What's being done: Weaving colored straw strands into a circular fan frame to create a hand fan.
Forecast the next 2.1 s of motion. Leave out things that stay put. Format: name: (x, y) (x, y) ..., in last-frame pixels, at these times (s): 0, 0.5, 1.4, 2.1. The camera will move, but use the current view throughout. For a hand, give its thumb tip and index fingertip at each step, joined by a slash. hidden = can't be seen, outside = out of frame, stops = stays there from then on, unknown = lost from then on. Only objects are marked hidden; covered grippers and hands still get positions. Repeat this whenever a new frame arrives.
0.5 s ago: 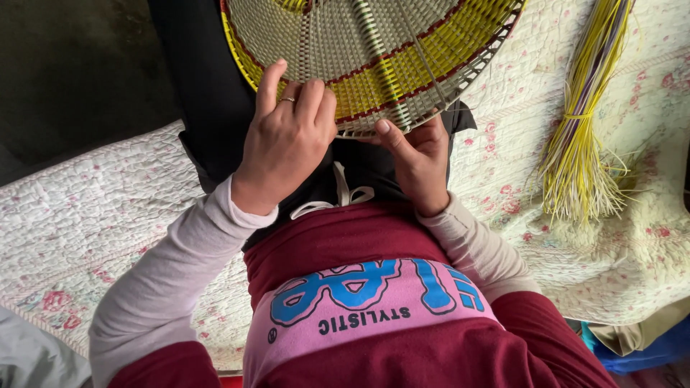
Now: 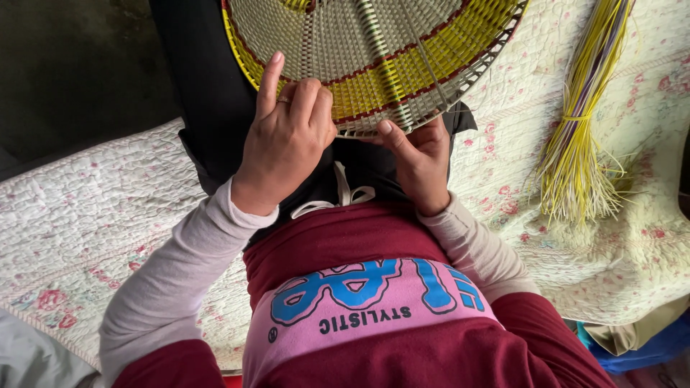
round woven straw fan: (371, 56) (372, 57) (368, 66) (339, 44)
left hand: (321, 101)/(320, 104) (340, 114)/(337, 97) (324, 116)/(319, 125) (100, 98)/(159, 38)
right hand: (385, 126)/(402, 112) (384, 124)/(402, 107) (366, 137)/(363, 121) (390, 136)/(391, 131)

